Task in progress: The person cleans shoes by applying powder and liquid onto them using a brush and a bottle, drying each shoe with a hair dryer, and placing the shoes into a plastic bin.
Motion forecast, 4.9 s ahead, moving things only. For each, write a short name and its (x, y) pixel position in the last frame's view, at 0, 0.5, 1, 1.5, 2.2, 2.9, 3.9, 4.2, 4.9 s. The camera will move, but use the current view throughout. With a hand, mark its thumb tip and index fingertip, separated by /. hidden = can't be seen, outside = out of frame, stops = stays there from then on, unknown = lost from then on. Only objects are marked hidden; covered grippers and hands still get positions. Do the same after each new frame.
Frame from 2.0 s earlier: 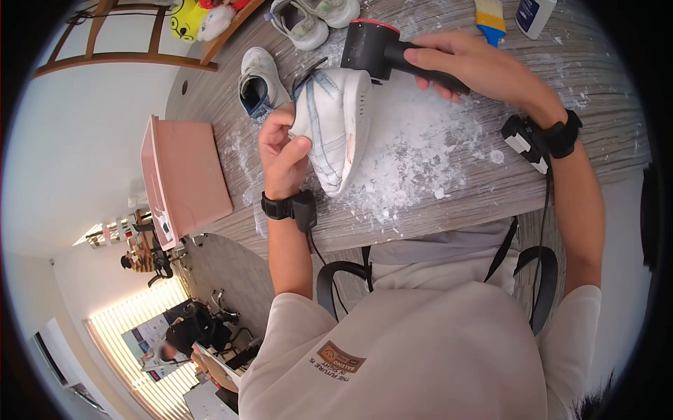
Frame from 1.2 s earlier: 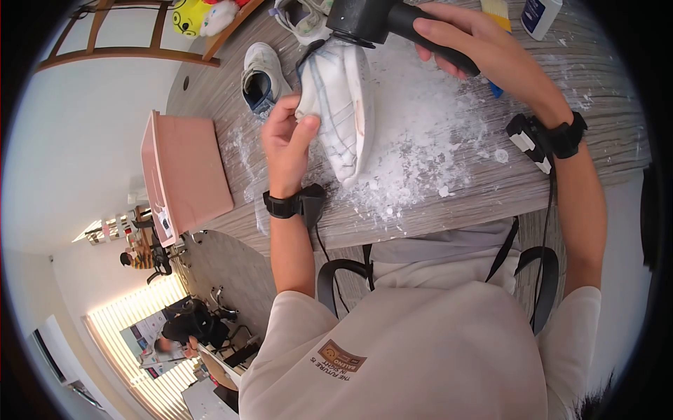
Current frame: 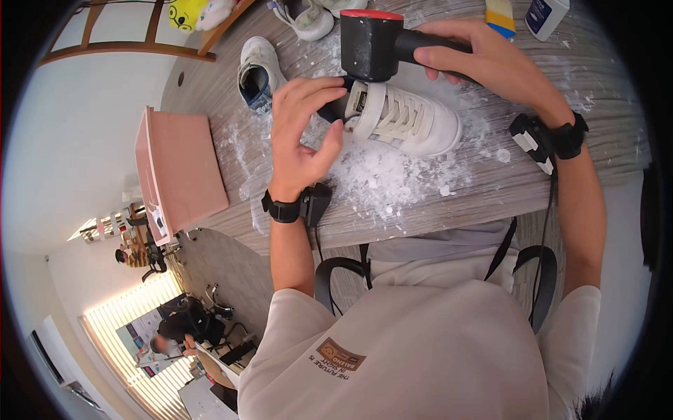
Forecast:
black and red hair dryer: (385, 45) (385, 45) (386, 24) (386, 26) (374, 32) (390, 13) (361, 74) (382, 17) (400, 13)
white sneaker with blue lining: (391, 118) (386, 107) (362, 90) (379, 97) (357, 87) (348, 71) (377, 29) (338, 70) (357, 72)
left hand: (342, 129)/(341, 97) (351, 136)/(336, 109) (328, 103)/(317, 110) (321, 126)/(329, 121) (304, 109)/(325, 88) (295, 95)/(310, 66) (290, 94)/(304, 67) (285, 91)/(297, 67) (327, 104)/(316, 79)
right hand: (418, 54)/(408, 44) (420, 58)/(408, 40) (427, 47)/(415, 13) (432, 50)/(418, 10) (426, 65)/(400, 14) (431, 25)/outside (415, 99)/(379, 48) (428, 33)/outside (433, 21)/(433, 4)

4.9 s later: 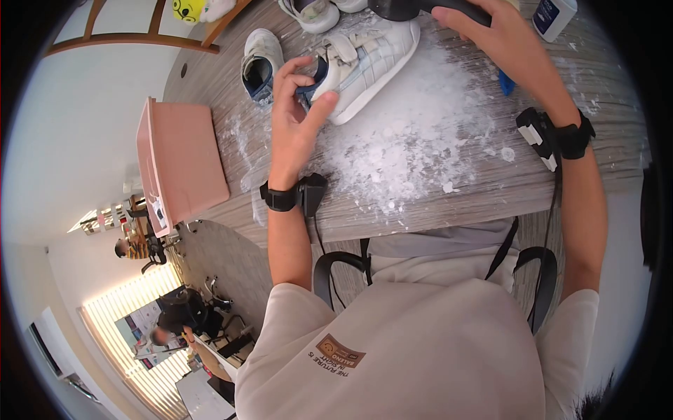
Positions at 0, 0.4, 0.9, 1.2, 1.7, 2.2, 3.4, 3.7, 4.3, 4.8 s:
black and red hair dryer: (408, 7) (413, 9) (422, 13) (404, 46) (401, 31) (396, 31) (374, 43) (384, 80) (387, 29) (374, 36)
white sneaker with blue lining: (363, 65) (370, 58) (371, 59) (366, 101) (365, 126) (354, 123) (352, 121) (345, 134) (335, 117) (336, 114)
left hand: (332, 96)/(320, 71) (333, 98)/(331, 74) (336, 97)/(327, 64) (348, 106)/(331, 73) (336, 133)/(339, 98) (340, 125)/(337, 99) (337, 114)/(333, 81) (329, 114)/(330, 82) (302, 137)/(304, 111) (313, 114)/(316, 87)
right hand: (441, 16)/outside (443, 15)/outside (450, 21)/(457, 20) (436, 52)/(430, 47) (434, 38)/(444, 52) (425, 51)/(417, 36) (423, 80)/(395, 31) (433, 100)/(397, 55) (438, 64)/(426, 57) (430, 62)/(415, 35)

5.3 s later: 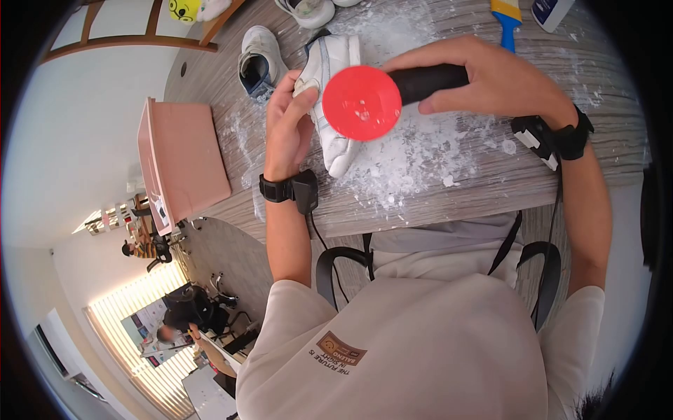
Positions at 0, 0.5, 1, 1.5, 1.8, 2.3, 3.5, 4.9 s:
black and red hair dryer: (377, 97) (380, 23) (383, 10) (364, 39) (370, 34) (432, 9) outside outside
white sneaker with blue lining: (324, 100) (330, 113) (345, 95) (359, 103) (358, 100) (382, 85) (373, 87) outside
white sneaker with blue lining: (262, 63) (262, 63) (262, 63) (262, 63) (262, 63) (262, 63) (262, 63) (252, 73)
left hand: (311, 93)/(314, 72) (305, 134)/(299, 114) (325, 109)/(316, 77) (328, 99)/(323, 69) (336, 101)/(323, 67) (315, 102)/(297, 60) (392, 146)/(348, 56) (276, 89)/(251, 90)
right hand: (431, 109)/(387, 67) (428, 33)/(434, 57) (425, 6)/(430, 34) (419, 57)/(412, 54) (423, 50)/(422, 59) outside/(442, 22) outside/(423, 12) (413, 3)/(406, 19)

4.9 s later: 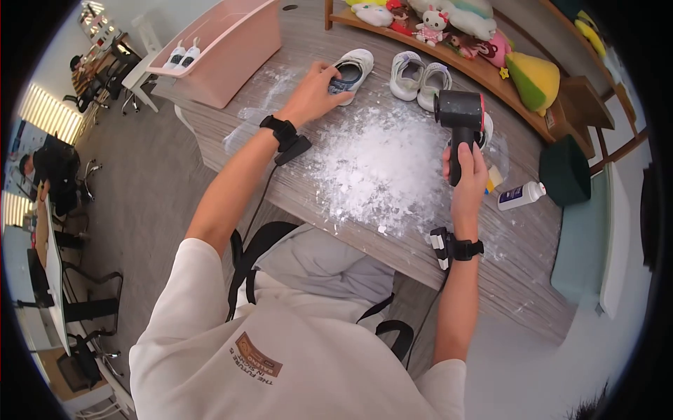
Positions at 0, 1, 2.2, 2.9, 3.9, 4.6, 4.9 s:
black and red hair dryer: (461, 118) (454, 201) (443, 192) (426, 179) (448, 197) (432, 200) (395, 189)
white sneaker with blue lining: (349, 73) (381, 152) (384, 149) (375, 150) (379, 160) (389, 158) (396, 153)
left hand: (351, 96)/(337, 79) (345, 162)/(355, 144) (354, 160)/(357, 142) (351, 151)/(350, 146) (351, 150)/(350, 155) (355, 163)/(359, 154) (356, 156)/(361, 151)
right hand: (464, 142)/(451, 144) (448, 221)/(459, 212) (424, 217)/(445, 203) (406, 207)/(427, 192) (429, 218)/(437, 210) (411, 222)/(423, 210) (375, 215)/(392, 197)

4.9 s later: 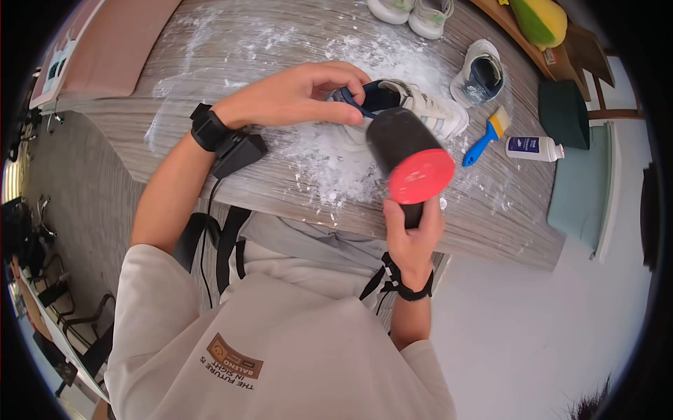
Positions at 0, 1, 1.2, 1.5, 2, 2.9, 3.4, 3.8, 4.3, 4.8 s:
black and red hair dryer: (409, 162) (455, 147) (469, 144) (353, 156) (462, 138) (461, 134) (433, 132) (398, 142) (451, 129) (437, 130)
white sneaker with blue lining: (405, 109) (390, 106) (395, 107) (396, 100) (391, 99) (393, 95) (388, 94) (398, 89) (393, 97) (391, 96)
left hand: (348, 121)/(352, 110) (318, 96)/(343, 95) (317, 96)/(338, 95) (315, 98)/(333, 95) (316, 97)/(333, 90) (318, 94)/(335, 90) stops
right hand: (386, 200)/(407, 173) (433, 182)/(450, 162) (441, 175)/(449, 158) (350, 193)/(372, 153) (432, 168)/(446, 150) (431, 171)/(455, 151) (416, 182)/(442, 156) (396, 189)/(418, 154) (424, 180)/(448, 156) (413, 181)/(438, 154)

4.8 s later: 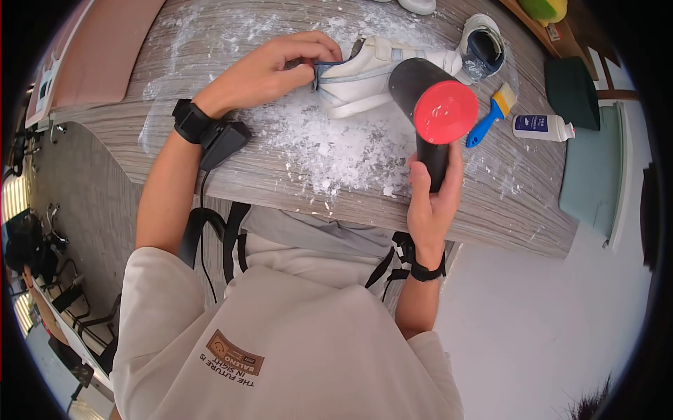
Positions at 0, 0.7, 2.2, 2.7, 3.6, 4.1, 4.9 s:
black and red hair dryer: (434, 108) (428, 109) (409, 115) (455, 108) (456, 108) (445, 107) (432, 105)
left hand: (302, 74)/(323, 71) (302, 73)/(325, 70) (302, 74)/(327, 69) (303, 74)/(326, 69) (302, 74)/(325, 69) (302, 74)/(325, 69) (328, 84)/(331, 71)
right hand: (410, 165)/(437, 134) (408, 166)/(434, 134) (402, 171)/(427, 137) (424, 161)/(452, 136) (423, 162)/(453, 137) (420, 163)/(449, 135) (417, 163)/(442, 132)

